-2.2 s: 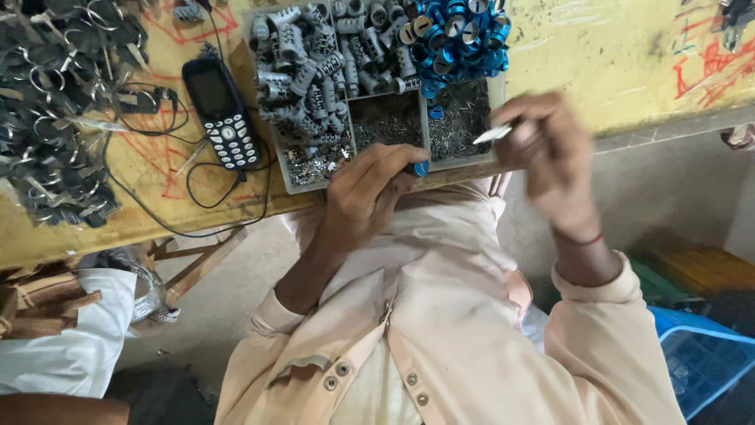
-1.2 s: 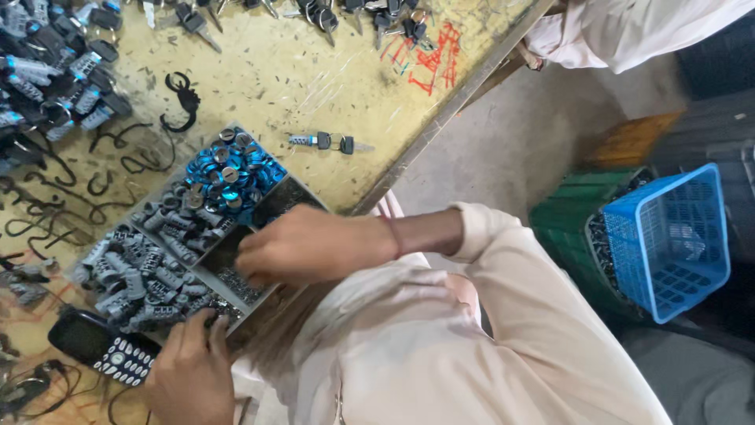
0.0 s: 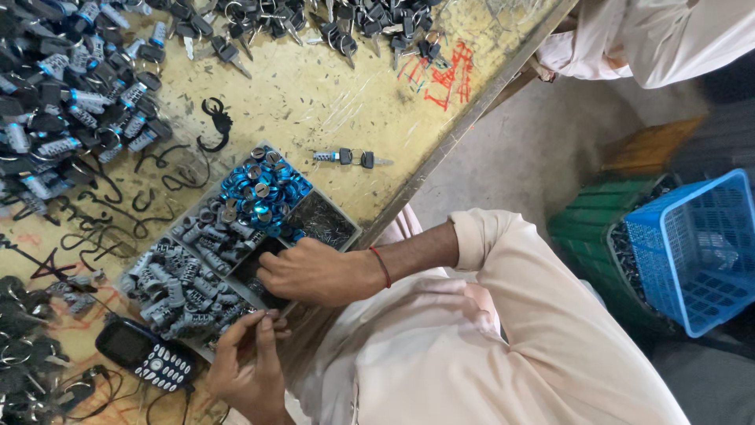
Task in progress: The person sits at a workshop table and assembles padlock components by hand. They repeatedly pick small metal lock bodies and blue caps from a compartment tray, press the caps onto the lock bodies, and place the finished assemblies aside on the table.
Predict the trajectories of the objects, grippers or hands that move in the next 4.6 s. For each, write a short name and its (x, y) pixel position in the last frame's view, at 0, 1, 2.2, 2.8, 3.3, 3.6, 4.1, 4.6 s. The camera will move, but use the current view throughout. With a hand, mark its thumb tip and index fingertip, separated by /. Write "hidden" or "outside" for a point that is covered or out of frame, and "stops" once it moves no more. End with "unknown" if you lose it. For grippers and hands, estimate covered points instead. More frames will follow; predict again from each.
small metal lock core: (270, 315) (277, 309) (276, 308) (260, 306) (296, 291) (300, 292) (304, 294) (310, 292)
left hand: (266, 320)/(257, 312) (270, 314)/(263, 307) (268, 312)/(261, 305) (260, 313)/(248, 311) (294, 307)/(292, 300) (297, 302)/(295, 296) (306, 304)/(296, 302) (309, 304)/(305, 295)
right hand: (294, 287)/(281, 276) (297, 287)/(284, 275) (288, 290)/(276, 275) (272, 304)/(264, 289) (304, 295)/(294, 281) (313, 290)/(297, 272) (318, 283)/(303, 274) (318, 287)/(282, 263)

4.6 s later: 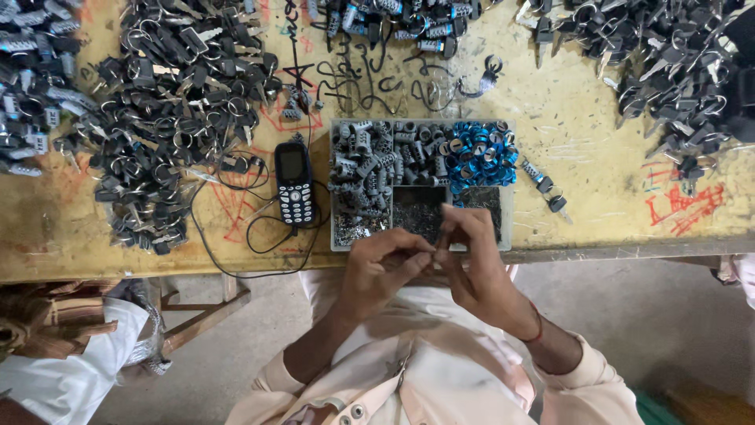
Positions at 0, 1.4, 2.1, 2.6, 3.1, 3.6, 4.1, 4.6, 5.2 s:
small metal lock core: (433, 251) (395, 245) (409, 241) (421, 249) (427, 251) (420, 268) (421, 268) (420, 274) (420, 260)
left hand: (424, 258)/(428, 249) (390, 237)/(392, 231) (403, 242)/(406, 236) (414, 250)/(417, 246) (417, 254)/(422, 249) (417, 269)/(422, 269) (415, 271)/(419, 268) (416, 278)/(420, 276) (420, 264)/(417, 263)
right hand: (441, 254)/(444, 215) (460, 234)/(463, 216) (429, 265)/(433, 247) (429, 262)/(433, 247) (436, 260)/(444, 249) (436, 271)/(428, 264) (435, 272)/(433, 263) (462, 212)/(430, 188) (441, 259)/(427, 241)

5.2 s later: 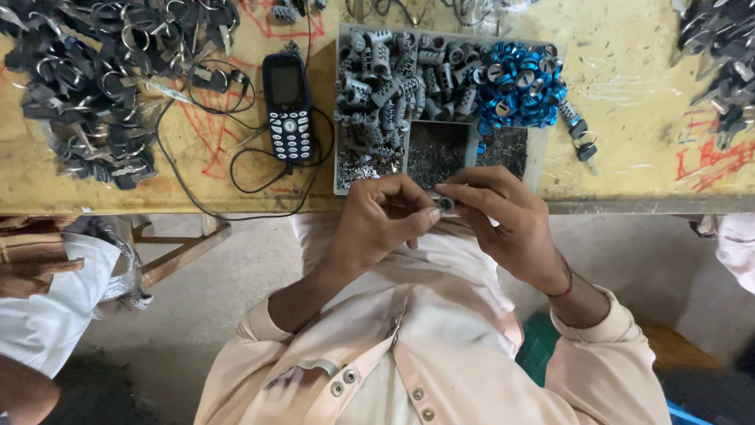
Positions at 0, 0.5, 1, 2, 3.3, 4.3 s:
grey lock body: (446, 204) (440, 209) (444, 222) (454, 224) (463, 204) (462, 204)
blue cap: hidden hidden hidden (518, 162) (470, 200) (475, 205)
left hand: (433, 214)/(428, 212) (433, 215)/(426, 213) (440, 237)/(444, 222) (451, 238)/(454, 226) (448, 221)/(461, 199) (461, 212)/(472, 192)
right hand: (456, 209)/(445, 188) (474, 218)/(446, 202) (480, 162)/(489, 151) (515, 174)/(519, 151) (460, 203)/(471, 193) (549, 190)/(582, 181)

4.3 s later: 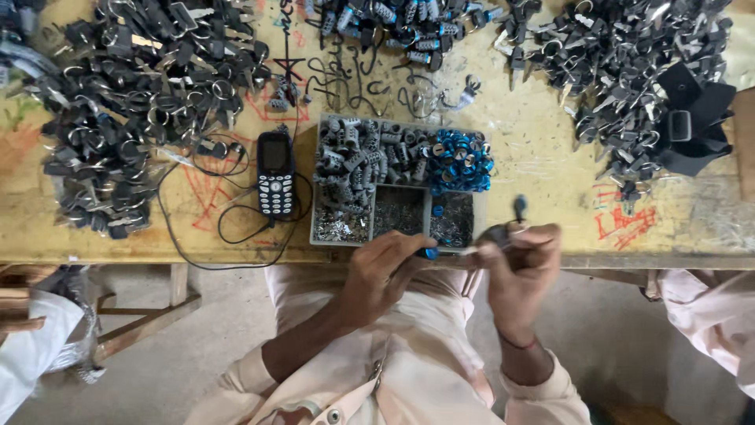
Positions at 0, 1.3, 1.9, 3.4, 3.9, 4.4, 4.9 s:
small metal lock core: hidden hidden hidden (390, 228) (407, 222) (408, 222) (404, 228)
left hand: (420, 260)/(427, 240) (347, 239)/(343, 228) (337, 240)/(342, 233) (378, 238)/(382, 226) (398, 235)/(404, 221) (403, 228)/(402, 219) (398, 233)/(400, 228)
right hand: (492, 242)/(518, 235) (403, 237)/(413, 231) (392, 232)/(403, 224) (407, 231)/(394, 229) (410, 225)/(396, 226) (416, 221)/(414, 221) (413, 224)/(410, 207)

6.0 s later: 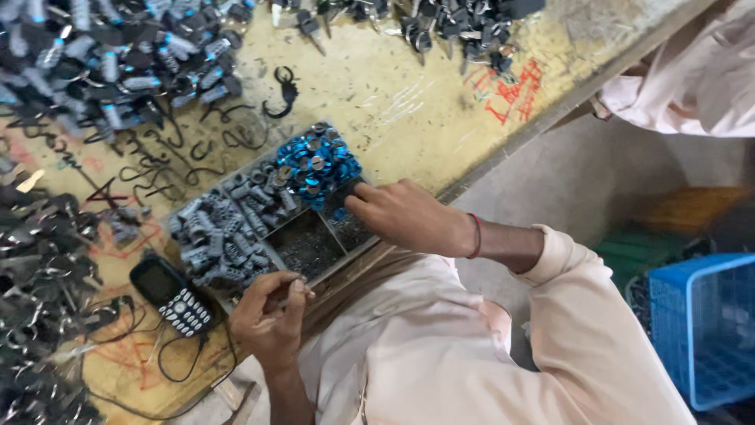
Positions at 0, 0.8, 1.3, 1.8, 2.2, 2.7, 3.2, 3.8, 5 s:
small metal lock core: (303, 288) (309, 314) (328, 299) (329, 294) (334, 284) (337, 281) (320, 279) (330, 280) hidden
grey lock body: hidden hidden hidden hidden hidden hidden (334, 260) (333, 275) (330, 279)
left hand: (295, 282)/(294, 277) (304, 314)/(302, 303) (328, 305)/(332, 298) (324, 293)/(326, 291) (326, 284)/(328, 280) (329, 281)/(331, 275) (315, 281)/(318, 280) (333, 285)/(328, 288) (334, 284)/(325, 278)
right hand: (370, 222)/(365, 211) (329, 315)/(325, 307) (346, 300)/(334, 297) (335, 213)/(321, 206) (256, 188)/(250, 180) (280, 199)/(264, 188) (348, 269)/(318, 250) (348, 271)/(319, 270) (387, 232)/(374, 218)

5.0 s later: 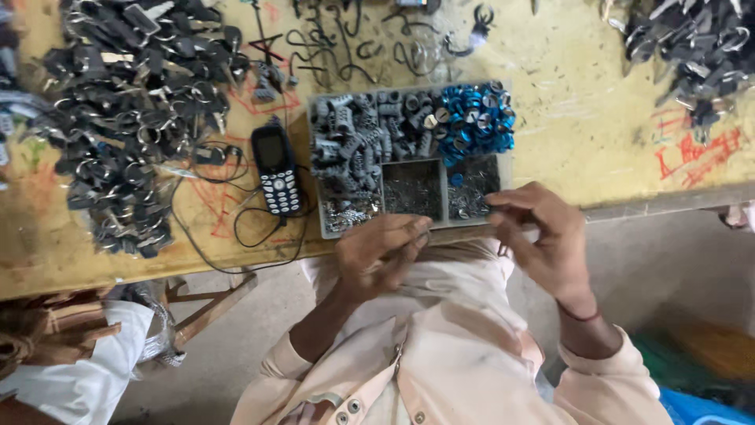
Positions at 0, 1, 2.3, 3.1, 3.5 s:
left hand: (423, 239)/(421, 229) (416, 254)/(422, 245) (415, 245)/(429, 230) (435, 259)/(440, 231) (421, 240)/(426, 222)
right hand: (493, 219)/(492, 200) (439, 249)/(432, 230) (475, 191)/(476, 181) (449, 243)/(445, 210) (474, 233)/(471, 214)

